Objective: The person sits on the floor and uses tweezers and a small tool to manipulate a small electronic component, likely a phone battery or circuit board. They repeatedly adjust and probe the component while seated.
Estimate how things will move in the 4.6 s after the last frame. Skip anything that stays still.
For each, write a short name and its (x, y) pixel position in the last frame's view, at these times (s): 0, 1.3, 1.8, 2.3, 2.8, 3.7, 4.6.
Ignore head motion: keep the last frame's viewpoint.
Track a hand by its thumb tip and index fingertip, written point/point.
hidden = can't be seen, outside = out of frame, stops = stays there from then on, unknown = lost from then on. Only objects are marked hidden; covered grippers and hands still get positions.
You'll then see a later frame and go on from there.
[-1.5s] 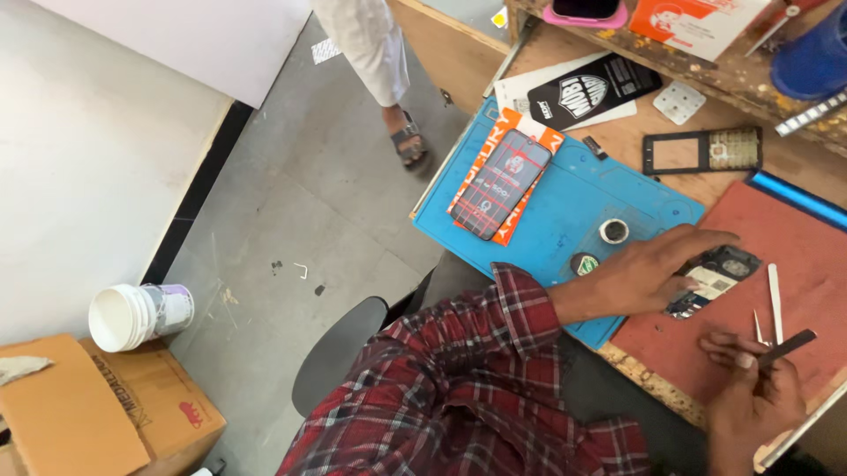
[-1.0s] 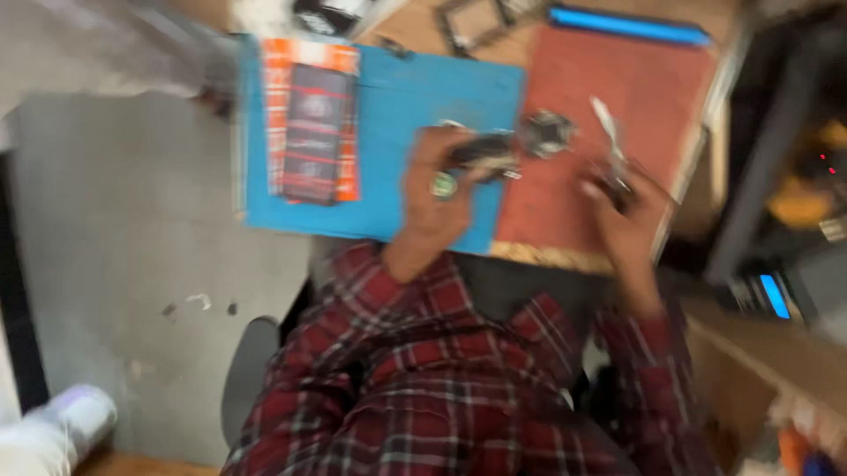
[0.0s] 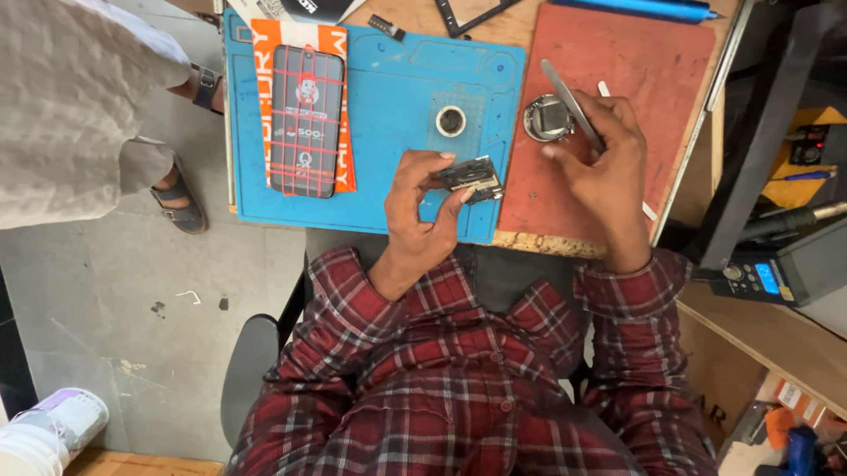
opened black phone body with white label: (471, 178) (551, 143) (544, 130) (566, 107) (542, 66) (570, 57) (574, 50)
curved-tip metal tweezers: (572, 104) (586, 98) (576, 96) (600, 80) (597, 55) (591, 4) outside
round metal and black holder: (548, 119) (548, 98) (544, 93) hidden hidden hidden hidden
sliding wooden work tray with mats: (483, 132) (483, 132) (483, 132) (493, 119) (464, 88) (491, 95) (491, 95)
left hand: (468, 189)/(448, 157) (534, 158)/(541, 114) (532, 149)/(528, 97) (549, 119)/(541, 88) (536, 59)/(523, 40) (558, 73)/(544, 28) (562, 71)/(546, 24)
right hand: (547, 149)/(570, 92) (570, 122)/(585, 85) (566, 124)/(579, 80) (594, 92)/(601, 61) (603, 54)/(603, 31) (586, 46)/(584, 21) (595, 35)/outside

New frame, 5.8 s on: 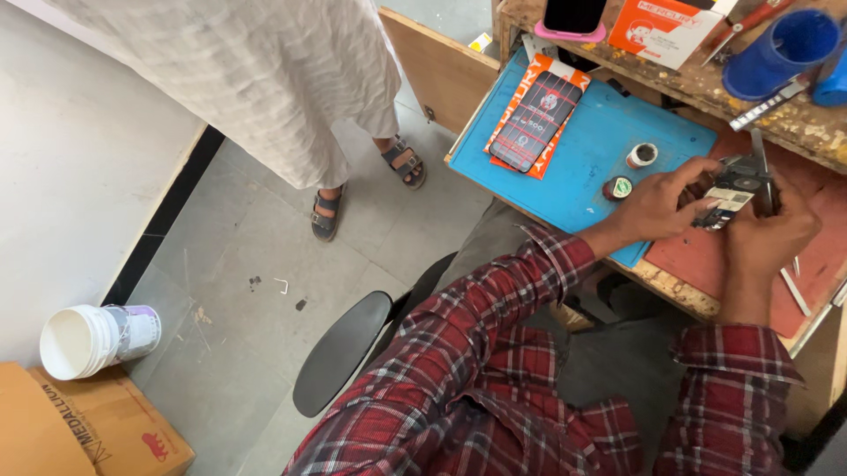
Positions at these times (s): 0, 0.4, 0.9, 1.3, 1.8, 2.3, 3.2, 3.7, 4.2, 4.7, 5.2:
right hand: (748, 198)/(759, 175) (746, 198)/(761, 173) (750, 198)/(764, 173) (752, 199)/(767, 173) (755, 201)/(768, 172) (753, 198)/(769, 173) (754, 203)/(769, 174) (753, 206)/(767, 176) (753, 208)/(769, 179) (741, 196)/(782, 166) (746, 191)/(777, 160)

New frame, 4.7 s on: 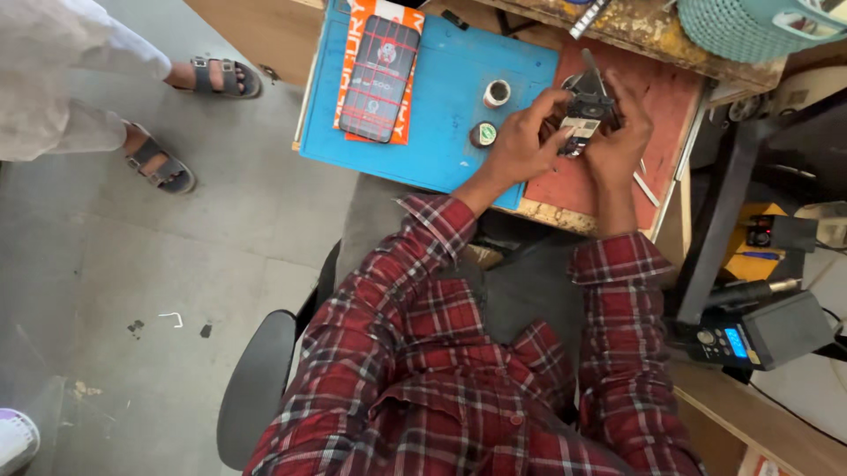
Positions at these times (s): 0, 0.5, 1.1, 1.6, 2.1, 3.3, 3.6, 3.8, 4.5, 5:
opened black phone body with white label: (582, 124) (579, 121) (579, 126) (577, 124) (596, 137) (588, 73) (585, 71) (587, 71) (600, 72) (597, 70)
curved-tip metal tweezers: (600, 82) (593, 77) (595, 81) (634, 94) (733, 148) (661, 128) (656, 121) (656, 118) (663, 117) (664, 118)
round metal and black holder: (577, 86) (573, 85) (581, 93) (612, 97) (613, 109) stops
left hand: (570, 132)/(568, 98) (569, 130)/(566, 94) (567, 133)/(567, 101) (566, 129)/(567, 99) (578, 138)/(578, 115) (574, 77)/(571, 69) (569, 75)/(563, 64) (569, 79)/(564, 68) (575, 78)/(577, 65) (578, 78)/(576, 66)
right hand: (584, 109)/(607, 72) (587, 104)/(601, 67) (589, 106)/(601, 79) (617, 107)/(640, 83) (695, 142)/(680, 127) (643, 111)/(639, 110) (639, 105)/(640, 106) (639, 104)/(641, 106) (651, 105)/(651, 107) (651, 107)/(650, 110)

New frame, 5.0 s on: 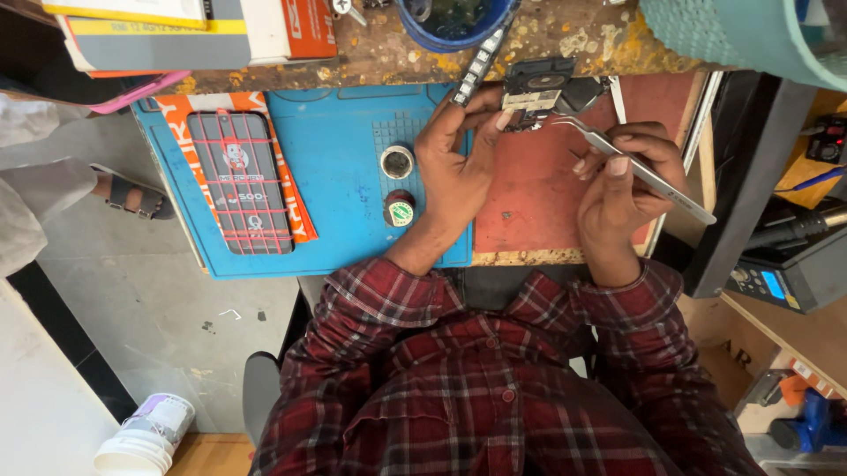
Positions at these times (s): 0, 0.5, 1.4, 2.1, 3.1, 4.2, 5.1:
opened black phone body with white label: (533, 94) (527, 96) (533, 154) (542, 192) (544, 181) (404, 177) (418, 136)
curved-tip metal tweezers: (641, 169) (643, 173) (654, 177) (603, 199) (598, 199) (505, 150) (585, 214)
LED light strip: (480, 66) (480, 66) (480, 66) (480, 66) (480, 66) (494, 91) (527, 56)
left hand: (504, 115)/(499, 94) (494, 114)/(492, 93) (489, 169)/(496, 155) (391, 205)/(386, 162) (398, 234)/(392, 204) (391, 193)/(379, 175) (400, 152)/(384, 119)
right hand: (620, 156)/(624, 144) (623, 156)/(633, 143) (642, 173)/(638, 144) (552, 200)/(590, 196) (544, 198)/(587, 196) (437, 153)/(482, 173) (546, 253)/(551, 189)

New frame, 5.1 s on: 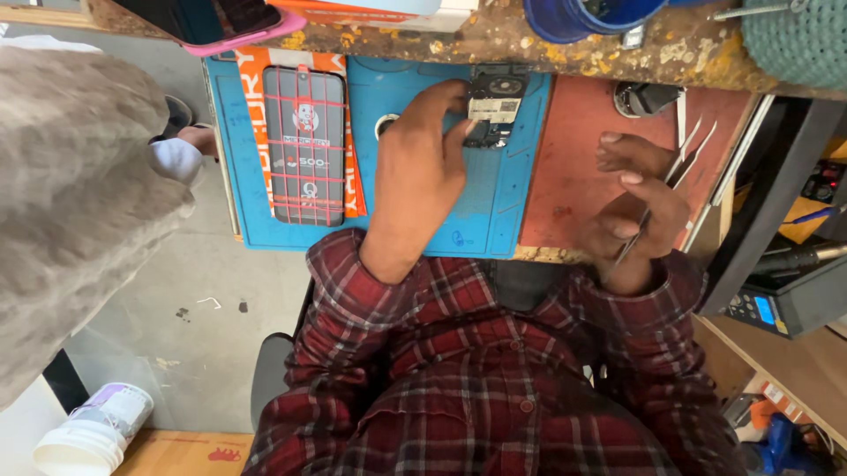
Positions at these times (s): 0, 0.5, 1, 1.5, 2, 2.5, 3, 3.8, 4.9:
opened black phone body with white label: (495, 106) (494, 102) (537, 93) (538, 89) (539, 89) (547, 89) stops
curved-tip metal tweezers: (666, 189) (693, 223) (655, 210) (658, 203) (659, 203) (657, 202) (653, 251) (627, 253) (610, 201)
left hand: (469, 122)/(461, 86) (479, 117)/(466, 94) (514, 105)/(511, 88) (519, 113)/(507, 82) (519, 109)/(508, 93) (507, 191)/(505, 158) (506, 232)/(503, 207) (506, 223)/(503, 210) (505, 166)/(489, 148)
right hand: (623, 225)/(628, 166) (675, 233)/(679, 183) (645, 215)/(637, 178) (646, 202)/(636, 170) (647, 201)/(637, 169) (674, 223)/(655, 159) (622, 227)/(635, 228) (599, 233)/(609, 235) (581, 184)/(589, 185)

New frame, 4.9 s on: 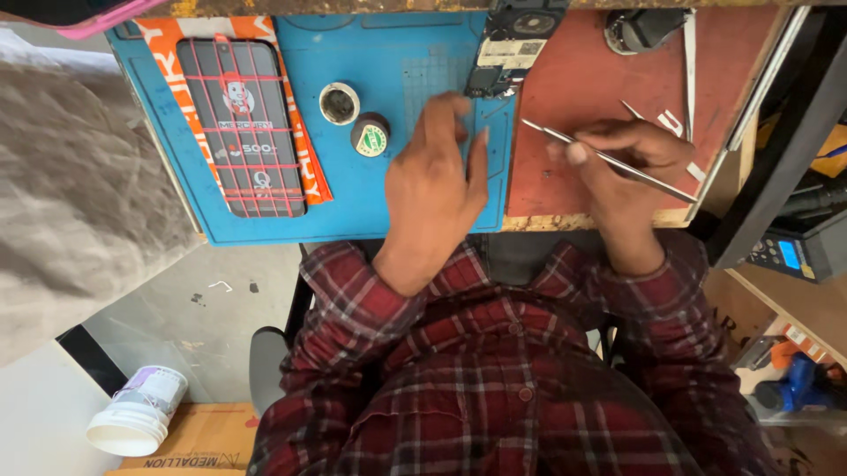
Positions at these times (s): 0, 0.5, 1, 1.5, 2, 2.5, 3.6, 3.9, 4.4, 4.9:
curved-tip metal tweezers: (611, 161) (581, 143) stops
left hand: (484, 134)/(462, 115) (480, 103)/(463, 113) stops
right hand: (576, 143)/(587, 144) (545, 125)/(556, 124) (543, 124)/(556, 122) (545, 128)/(558, 122) stops

